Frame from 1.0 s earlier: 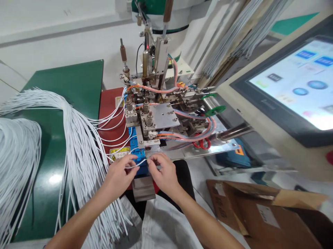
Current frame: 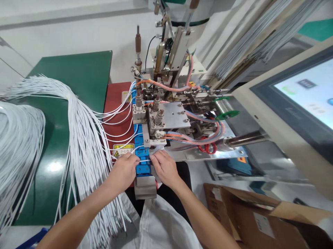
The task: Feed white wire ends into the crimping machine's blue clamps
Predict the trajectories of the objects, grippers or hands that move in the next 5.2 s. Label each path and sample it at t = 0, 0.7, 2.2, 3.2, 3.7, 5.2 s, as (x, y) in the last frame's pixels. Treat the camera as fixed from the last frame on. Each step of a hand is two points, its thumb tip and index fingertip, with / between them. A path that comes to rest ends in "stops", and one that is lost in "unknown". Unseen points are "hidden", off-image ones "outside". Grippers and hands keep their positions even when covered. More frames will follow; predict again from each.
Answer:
white wire: (142, 161) (141, 160) (129, 140) stops
white wire: hidden hidden (145, 173) (146, 168) (146, 167) (143, 161)
left hand: (135, 161)/(140, 163) (135, 163)/(140, 158) (149, 172)/(153, 175) (146, 167)/(147, 168) (145, 168)/(147, 169) (137, 161)/(140, 163)
right hand: (152, 155)/(153, 163) (162, 153)/(159, 160) (154, 167)/(152, 172) (152, 165)/(151, 165) (152, 166)/(150, 169) (155, 161)/(153, 163)

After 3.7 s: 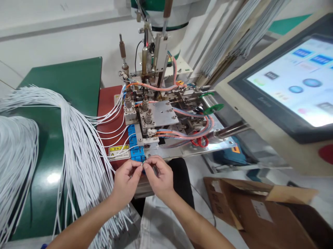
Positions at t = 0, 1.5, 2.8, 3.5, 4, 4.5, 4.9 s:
white wire: (140, 166) (138, 161) (128, 150) stops
white wire: hidden hidden hidden (138, 171) (140, 165) stops
left hand: (141, 167)/(142, 168) (132, 161)/(136, 163) (125, 196)/(126, 196) (148, 171)/(146, 170) (141, 165)/(144, 163) (141, 165)/(143, 165) (140, 166)/(142, 166)
right hand: (146, 164)/(145, 168) (150, 159)/(148, 162) (167, 150)/(161, 157) (151, 166)/(148, 171) (147, 163)/(145, 165) stops

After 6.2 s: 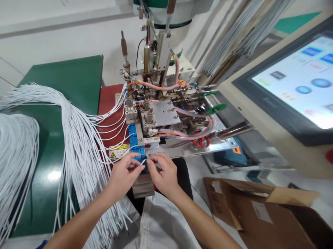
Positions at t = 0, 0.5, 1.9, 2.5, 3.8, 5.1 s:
white wire: (142, 163) (138, 160) (128, 150) stops
white wire: hidden hidden hidden (139, 176) (142, 167) (142, 166)
left hand: (141, 164)/(140, 157) (133, 160)/(136, 161) unknown
right hand: (150, 161)/(149, 164) (151, 159)/(150, 163) (166, 153)/(162, 163) (157, 180)/(153, 180) (149, 164)/(149, 169) (149, 164)/(148, 167)

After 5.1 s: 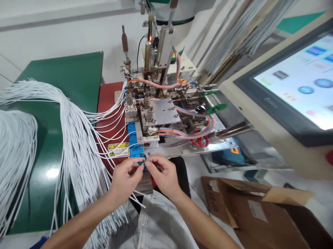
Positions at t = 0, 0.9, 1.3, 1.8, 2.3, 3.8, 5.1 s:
white wire: (140, 165) (136, 158) (137, 159) (127, 148) stops
left hand: (142, 165)/(143, 160) (131, 159)/(135, 160) (130, 160)/(135, 160) (126, 186)/(128, 182) (135, 175)/(138, 171) (140, 166)/(143, 168) (138, 168)/(140, 171)
right hand: (147, 162)/(147, 166) (149, 157)/(149, 161) (148, 152)/(150, 162) (166, 149)/(163, 158) (165, 168)/(156, 169) (150, 164)/(147, 164) (146, 164)/(146, 171)

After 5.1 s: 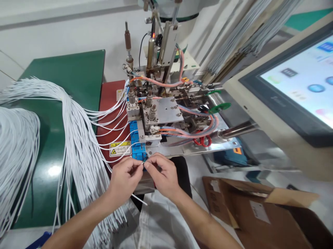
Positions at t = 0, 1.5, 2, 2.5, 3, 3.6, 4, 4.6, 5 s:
white wire: (142, 165) (138, 156) (130, 147) stops
white wire: hidden (140, 185) (140, 185) (144, 172) (148, 166) (144, 164) stops
left hand: (140, 166)/(142, 169) (133, 159)/(137, 160) (131, 165)/(136, 158) (135, 175)/(139, 171) (147, 166)/(151, 168) (144, 165)/(146, 166) (141, 166)/(143, 167) (145, 166)/(143, 168) (144, 166)/(145, 157)
right hand: (148, 162)/(148, 169) (149, 151)/(150, 159) (161, 146)/(156, 153) (168, 157)/(158, 163) (158, 160)/(152, 162) (150, 162)/(148, 167) (148, 163)/(147, 167) (148, 165)/(147, 171) (149, 162)/(148, 166)

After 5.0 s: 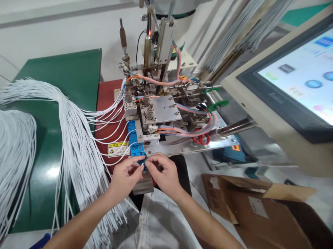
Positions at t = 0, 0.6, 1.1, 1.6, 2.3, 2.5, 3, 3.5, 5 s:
white wire: (142, 165) (138, 157) (136, 157) (128, 148) stops
white wire: hidden hidden hidden hidden (146, 166) (144, 167) (143, 166) (142, 163) (138, 158)
left hand: (143, 166)/(143, 157) (132, 159)/(137, 159) (132, 159)/(136, 160) (130, 168)/(135, 162) (141, 170)/(145, 170) (147, 169)/(149, 162) (143, 167)/(146, 166) (141, 165)/(142, 166) (132, 161)/(135, 161)
right hand: (148, 162)/(146, 166) (150, 157)/(149, 160) (148, 151)/(149, 158) (161, 144)/(157, 152) (160, 163)/(158, 165) (151, 165)/(150, 168) (150, 163)/(148, 164) (148, 161)/(147, 165) (150, 156)/(149, 159)

